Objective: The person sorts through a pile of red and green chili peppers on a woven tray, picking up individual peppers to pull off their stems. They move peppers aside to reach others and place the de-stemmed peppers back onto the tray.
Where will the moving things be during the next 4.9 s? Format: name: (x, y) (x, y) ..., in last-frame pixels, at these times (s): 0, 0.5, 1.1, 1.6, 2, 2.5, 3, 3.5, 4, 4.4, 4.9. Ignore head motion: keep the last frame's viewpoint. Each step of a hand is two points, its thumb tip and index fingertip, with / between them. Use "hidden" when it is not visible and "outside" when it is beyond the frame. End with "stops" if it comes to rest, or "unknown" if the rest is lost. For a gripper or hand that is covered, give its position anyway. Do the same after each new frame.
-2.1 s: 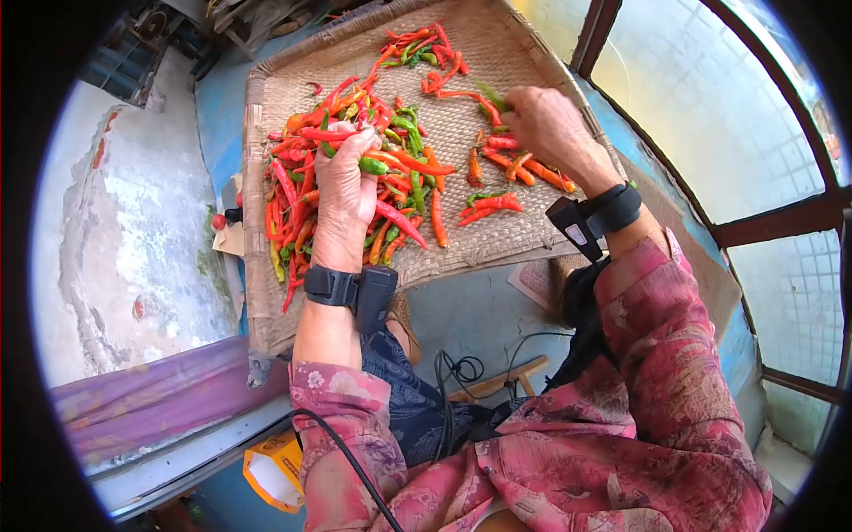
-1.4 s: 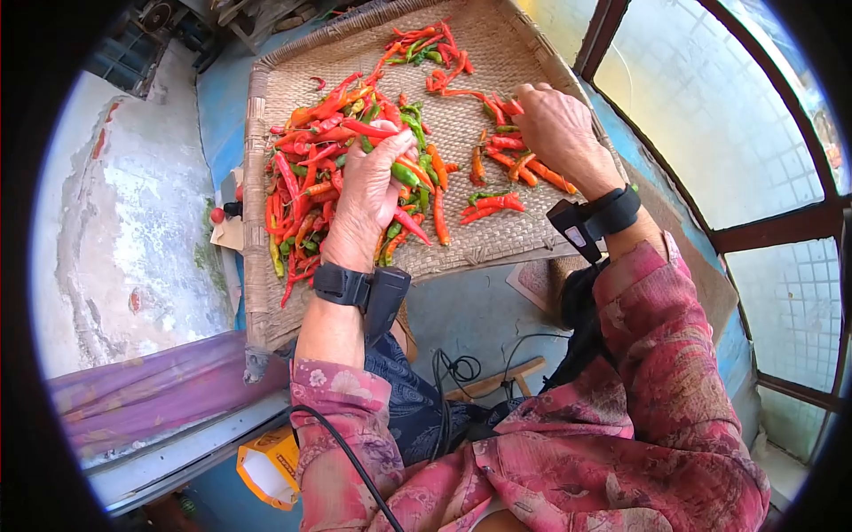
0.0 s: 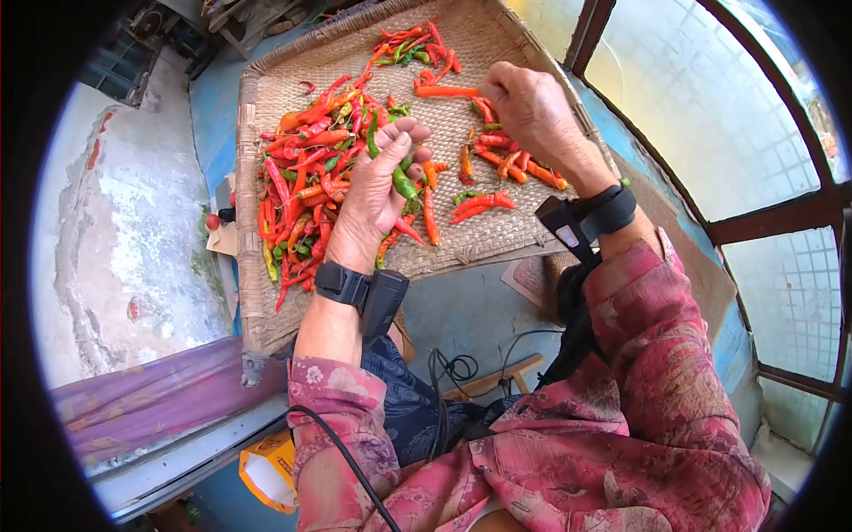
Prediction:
thick green chili pepper: (403, 184) (404, 190) (476, 101) (538, 106) hidden hidden hidden hidden hidden hidden hidden
curved dark green chili pepper: (373, 136) (378, 132) (376, 134) (457, 143) (468, 140) (479, 136) stops
brownish orange chili pepper: (466, 162) (466, 162) (466, 162) (464, 163) (463, 163) (461, 164) (448, 127) (462, 125) (477, 123) stops
bright red chili pepper: (485, 202) (485, 202) (485, 202) (485, 202) (485, 202) (426, 181) (414, 144) (439, 150) (504, 137) hidden hidden
slim red chili pepper: (469, 213) (469, 213) (469, 213) (469, 213) (469, 213) (469, 213) (469, 213) (469, 213) (469, 213) (469, 213) (463, 171)
left hand: (404, 132)/(411, 122) (408, 134)/(425, 108) (402, 143)/(408, 137) (482, 178)/(472, 164) (464, 201)/(468, 181) (430, 163)/(427, 160) (416, 141)/(417, 132) (438, 146)/(445, 138) (406, 127)/(427, 129) (449, 127)/(452, 119) (453, 183)/(449, 171)
right hand: (490, 84)/(497, 88) (432, 152)/(422, 144) (517, 101)/(519, 95) (457, 111)/(461, 109) (503, 117)/(502, 105) (519, 154)/(523, 147) (446, 103)/(446, 125) (453, 125)/(468, 127) (505, 91)/(524, 91) (448, 144)/(455, 142) (517, 118)/(514, 112)

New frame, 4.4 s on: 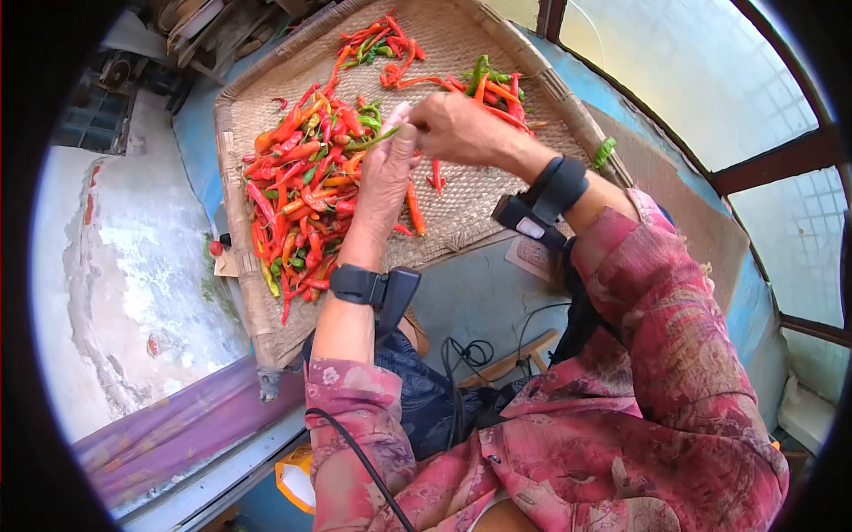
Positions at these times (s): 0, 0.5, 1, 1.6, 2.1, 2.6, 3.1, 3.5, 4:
slim red chili pepper: (437, 173) (439, 159) (393, 144) (471, 119) hidden hidden hidden hidden hidden
orange chili pepper: hidden hidden hidden (421, 150) (421, 150) (424, 140) (414, 99) (441, 103) (476, 109)
long light green chili pepper: hidden hidden hidden (420, 183) (420, 170) (410, 155) (397, 161) (383, 169) (365, 152)
left hand: (404, 120)/(413, 110) (432, 171)/(427, 161) (379, 135)/(379, 134) (354, 137)/(361, 138) (432, 171)/(408, 157) (415, 162)/(408, 152) (401, 135)/(402, 127) (380, 135)/(384, 131) (357, 132)/(359, 123)
right hand: (412, 135)/(420, 132) (480, 95)/(477, 90) (391, 176)/(401, 154) (456, 92)/(474, 82) (452, 100)/(463, 96) (463, 96)/(474, 95) (401, 106)/(413, 125) (444, 119)/(444, 93) (457, 65)/(463, 53)

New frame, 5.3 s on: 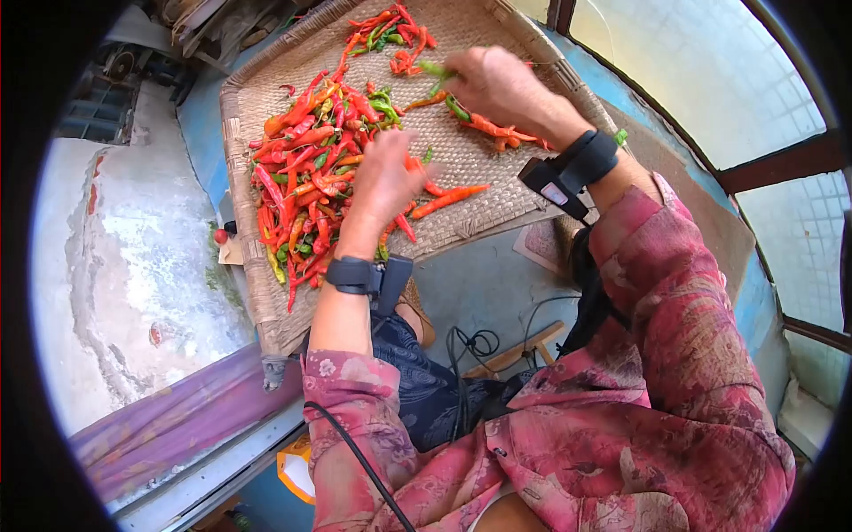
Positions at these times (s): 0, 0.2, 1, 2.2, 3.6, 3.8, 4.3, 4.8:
long orange-red chili pepper: (447, 199) (447, 199) (384, 114) (353, 136) (384, 119) (374, 143) (396, 156) hidden
long light green chili pepper: (434, 69) (478, 47) hidden hidden hidden hidden hidden hidden
large dark green chili pepper: hidden hidden hidden (390, 155) (425, 81) (478, 55) hidden hidden
curved red chili pepper: hidden hidden hidden (313, 119) (325, 136) (349, 128) (399, 94) (467, 58)
left hand: (436, 165)/(411, 131) (438, 207)/(429, 154) (395, 131)/(390, 118) (351, 122)/(340, 107) (367, 111)/(384, 107) (362, 117)/(375, 114) (380, 108)/(396, 109) (375, 108)/(398, 116)
right hand: (452, 82)/(453, 73) (495, 59)/(499, 55) (450, 84)/(443, 73) (422, 109)/(428, 104) (432, 48)/(439, 68) (479, 25)/(489, 33) (426, 108)/(433, 102) (390, 156)/(413, 154)

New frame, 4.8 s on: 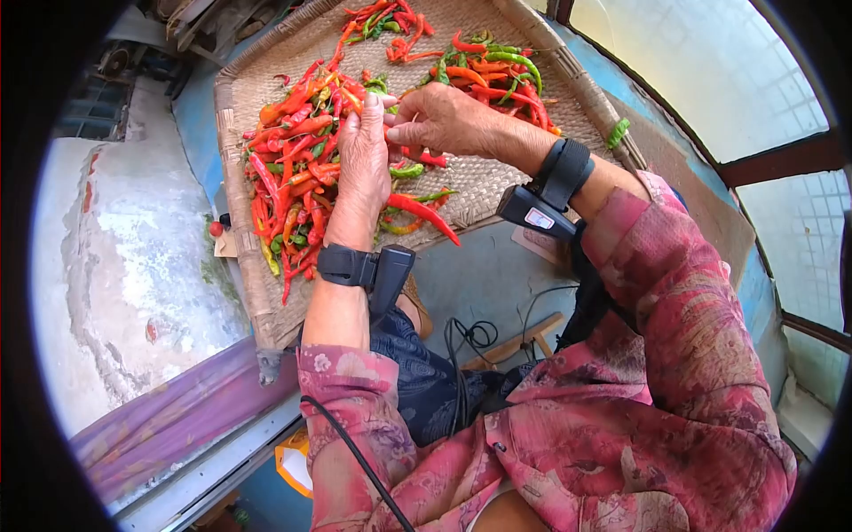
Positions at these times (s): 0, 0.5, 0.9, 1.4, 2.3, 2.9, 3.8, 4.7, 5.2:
long crimson chili pepper: (425, 214) (425, 214) (442, 159) (351, 95) (340, 91) (276, 127) (313, 118) (335, 135) (356, 142)
thin green chili pepper: hidden hidden hidden hidden (390, 118) (386, 157) (399, 139) (382, 122) (450, 17)
yellow-green chili pepper: hidden hidden hidden (381, 189) (408, 160) (433, 187) stops
left hand: (370, 95)/(394, 103) (428, 237)/(425, 148) (413, 181)/(411, 129) (391, 126)/(386, 119) (428, 119)/(422, 109) (372, 105)/(393, 95) (375, 109)/(384, 96) (362, 99)/(376, 91) (368, 109)/(383, 106)
right hand: (385, 143)/(410, 141) (483, 41)/(492, 28) (468, 59)/(471, 53) (444, 64)/(453, 63) (412, 104)/(420, 92) (469, 27)/(480, 25) (460, 46)/(475, 42) (395, 138)/(416, 133) (465, 34)/(481, 27)

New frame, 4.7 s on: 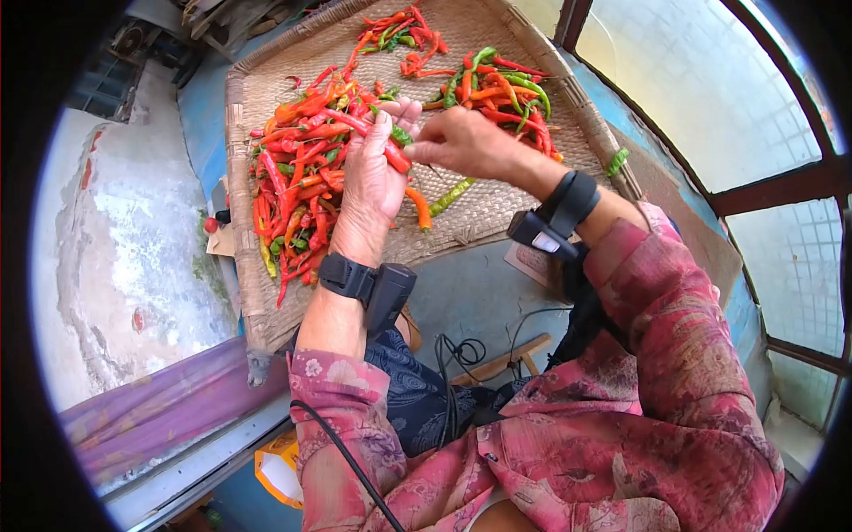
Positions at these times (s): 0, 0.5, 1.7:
thin green chili pepper: (398, 134) (471, 38) hidden
yellow-green chili pepper: (451, 196) (451, 196) (446, 160)
left hand: (381, 110)/(395, 103) (385, 120)/(398, 119) (436, 174)/(430, 174)
right hand: (409, 151)/(429, 148) (484, 57)/(499, 51) (457, 169)/(445, 147)

